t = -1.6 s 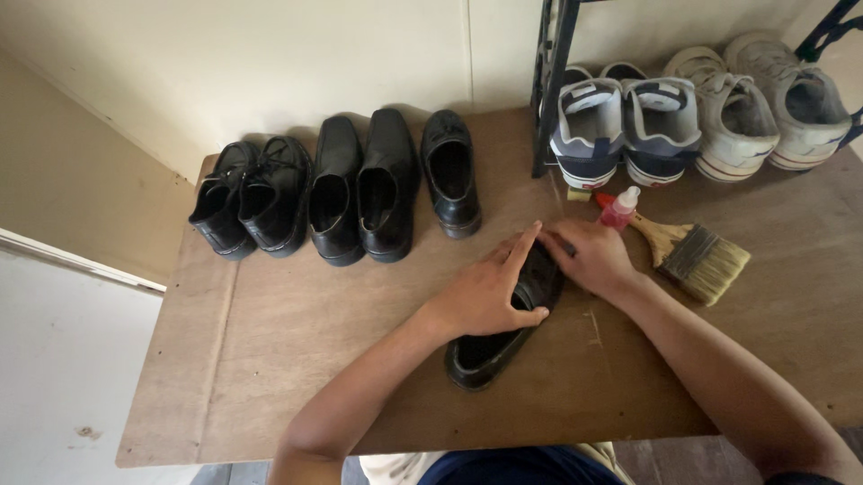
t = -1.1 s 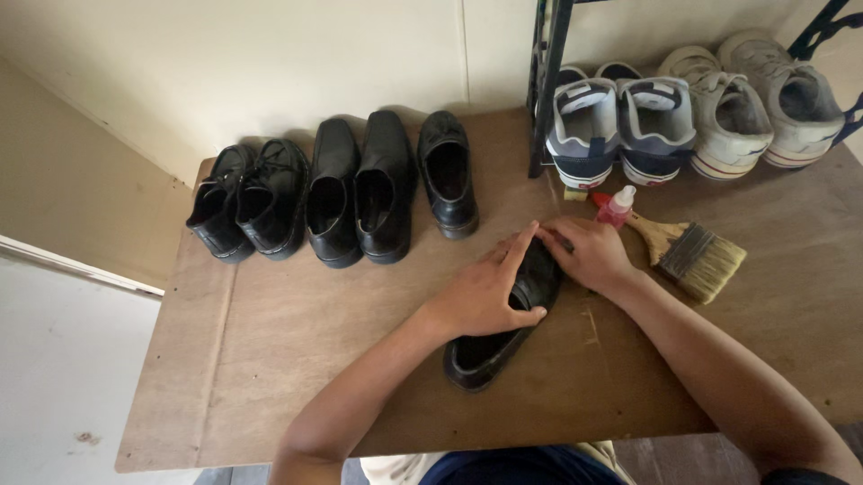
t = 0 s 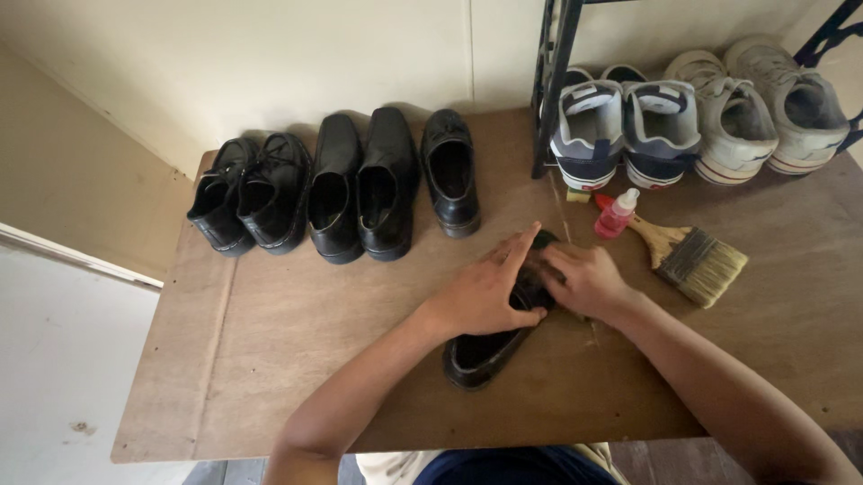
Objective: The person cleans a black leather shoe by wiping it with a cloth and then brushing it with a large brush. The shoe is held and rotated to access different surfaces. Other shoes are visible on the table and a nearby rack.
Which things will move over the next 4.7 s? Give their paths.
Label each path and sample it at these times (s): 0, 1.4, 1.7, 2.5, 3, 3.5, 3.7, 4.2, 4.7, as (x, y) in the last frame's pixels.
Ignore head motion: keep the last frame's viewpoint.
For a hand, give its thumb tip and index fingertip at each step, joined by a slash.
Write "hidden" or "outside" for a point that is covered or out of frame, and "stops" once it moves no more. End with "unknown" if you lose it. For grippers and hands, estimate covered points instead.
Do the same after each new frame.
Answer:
black leather tassel loafer: (507, 318) (507, 318) (500, 311) (489, 305) (487, 303) (489, 298) (492, 293) (493, 293) (497, 287)
small red-handled shoe brush: (553, 273) (556, 261) (559, 259) (566, 253) (561, 256) (544, 269) (558, 260) (539, 281) (507, 333)
left hand: (541, 316)/(532, 220) (541, 316)/(524, 220) (530, 307)/(520, 221) (511, 295)/(521, 238) (509, 291)/(518, 238) (509, 281)/(512, 238) (510, 270)/(505, 230) (511, 266)/(505, 228) (511, 260)/(501, 222)
right hand: (542, 272)/(541, 258) (540, 257)/(538, 241) (540, 252)/(544, 242) (543, 244)/(549, 238) (540, 250)/(543, 241) (529, 266)/(530, 253) (536, 255)/(539, 244) (522, 284)/(525, 267) (499, 334)/(506, 326)

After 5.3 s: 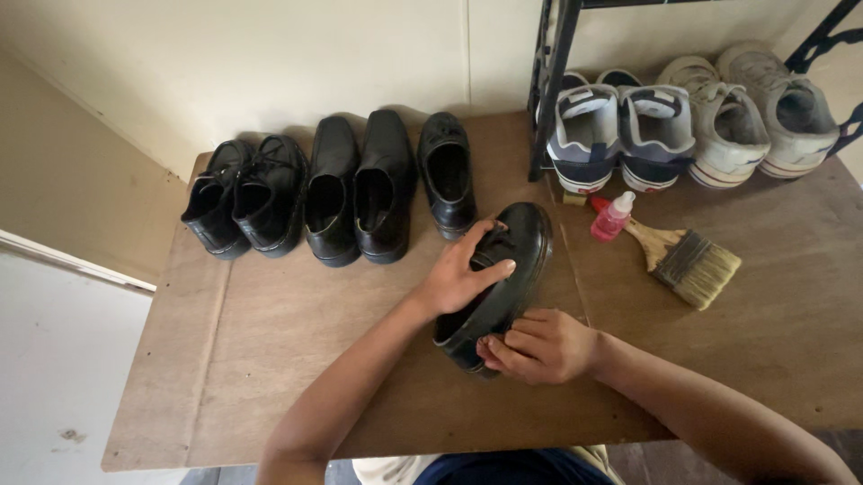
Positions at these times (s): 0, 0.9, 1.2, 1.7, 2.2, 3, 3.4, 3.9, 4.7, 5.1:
small red-handled shoe brush: (496, 352) (511, 314) (539, 276) (512, 318) (515, 313) (510, 332) (548, 277) (498, 352) (500, 350) (550, 269)
right hand: (485, 351)/(494, 343) (505, 313)/(504, 304) (522, 275)/(527, 261) (504, 322)/(504, 305) (508, 319)/(507, 297) (505, 335)/(508, 321) (533, 280)/(533, 267) (497, 358)/(500, 342) (494, 351)/(496, 337) (528, 265)/(529, 255)

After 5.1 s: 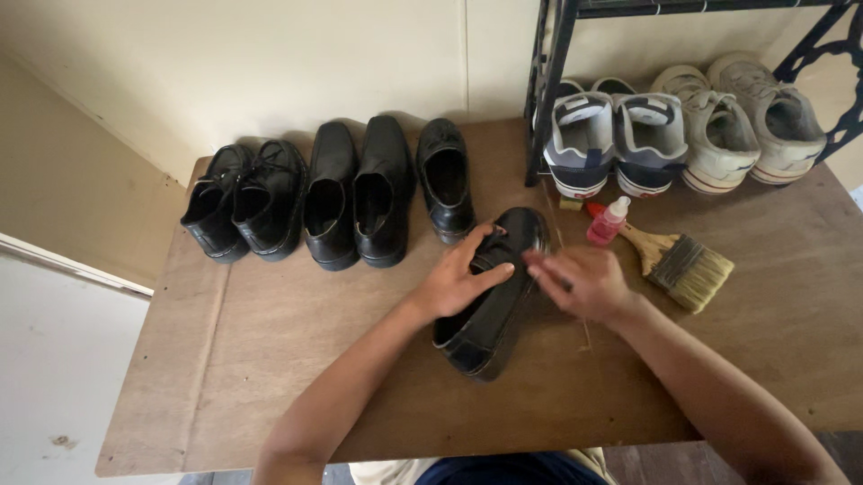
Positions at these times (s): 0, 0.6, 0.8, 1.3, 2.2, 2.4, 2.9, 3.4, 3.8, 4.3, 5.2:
small red-handled shoe brush: (547, 271) (556, 262) (518, 307) (545, 270) (504, 329) (527, 288) (513, 306) (531, 289) (555, 259) (523, 300) (565, 264)
right hand: (526, 267)/(527, 257) (538, 258)/(537, 248) (509, 312)/(507, 299) (526, 269)/(526, 259) (503, 329)/(505, 315) (524, 292)/(524, 279) (509, 311)/(515, 300) (517, 287)/(530, 287) (534, 258)/(543, 258) (517, 300)/(519, 294) (537, 249)/(535, 241)

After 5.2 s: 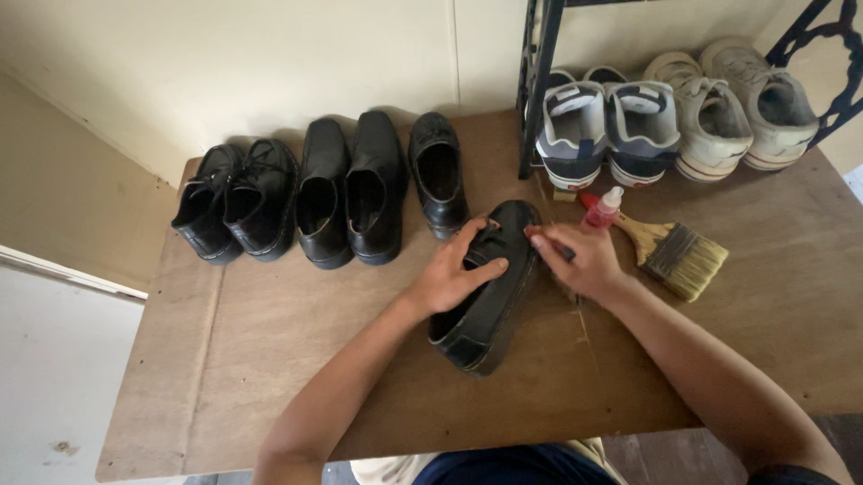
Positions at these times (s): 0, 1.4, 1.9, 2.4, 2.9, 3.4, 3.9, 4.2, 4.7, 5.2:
small red-handled shoe brush: (560, 256) (554, 255) (562, 251) (548, 270) (553, 243) (556, 245) (560, 243) (545, 269) (559, 256) (556, 261)
right hand: (532, 241)/(529, 233) (534, 239)/(537, 227) (536, 235)/(537, 229) (525, 260)/(530, 254) (529, 223)/(530, 217) (533, 225)/(534, 219) (535, 223)/(535, 214) (523, 258)/(524, 249) (535, 241)/(533, 225) (530, 250)/(528, 238)

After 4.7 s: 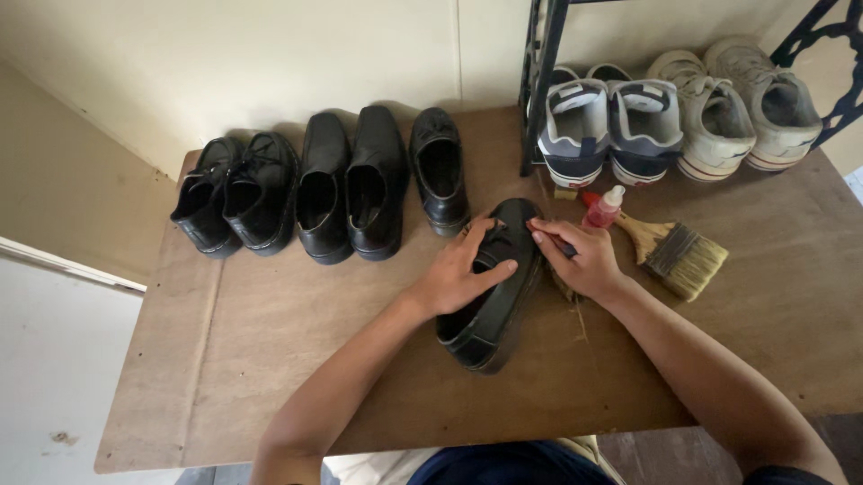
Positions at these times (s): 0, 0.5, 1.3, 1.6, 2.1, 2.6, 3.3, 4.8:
small red-handled shoe brush: (561, 253) (558, 258) (557, 268) (563, 251) (557, 269) (560, 256) (564, 250) (513, 322)
right hand: (538, 238)/(535, 223) (533, 247)/(530, 235) (533, 255)/(529, 243) (539, 236)/(536, 223) (531, 258)/(529, 245) (537, 246)/(534, 231) (538, 237)/(533, 224) (508, 323)/(505, 309)

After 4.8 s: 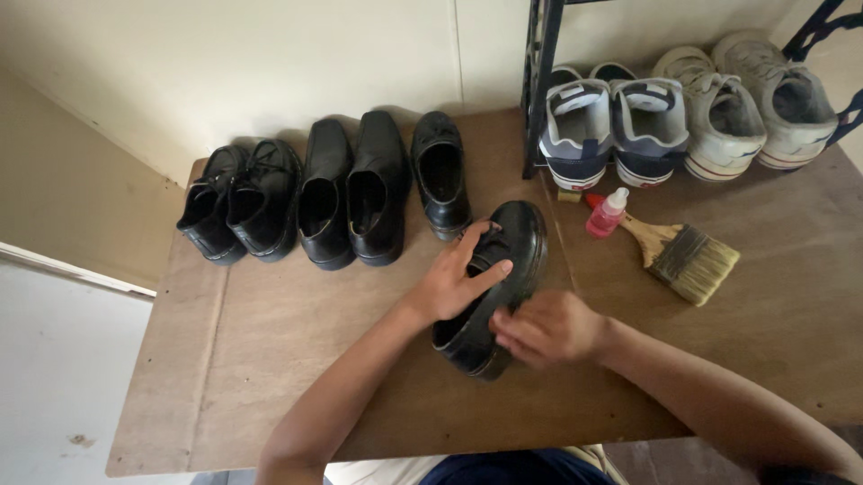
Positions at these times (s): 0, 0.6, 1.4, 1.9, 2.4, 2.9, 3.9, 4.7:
black leather tassel loafer: (491, 290) (490, 289) (488, 294) (487, 264) (504, 155) (507, 147) (507, 167) (505, 165)
small red-handled shoe brush: (511, 327) (493, 353) (531, 288) (560, 259) (569, 256) (558, 254) (555, 256) (553, 262)
left hand: (505, 267)/(491, 224) (502, 269)/(489, 225) (501, 271)/(488, 230) (503, 241)/(471, 199) (526, 130)/(485, 89) (528, 116)/(491, 83) (526, 132)/(492, 114) (526, 128)/(491, 114)
right hand: (506, 328)/(503, 314) (490, 363)/(487, 348) (518, 288)/(519, 277) (536, 248)/(539, 233) (547, 247)/(550, 228) (542, 253)/(545, 223) (536, 255)/(537, 238) (532, 259)/(533, 244)

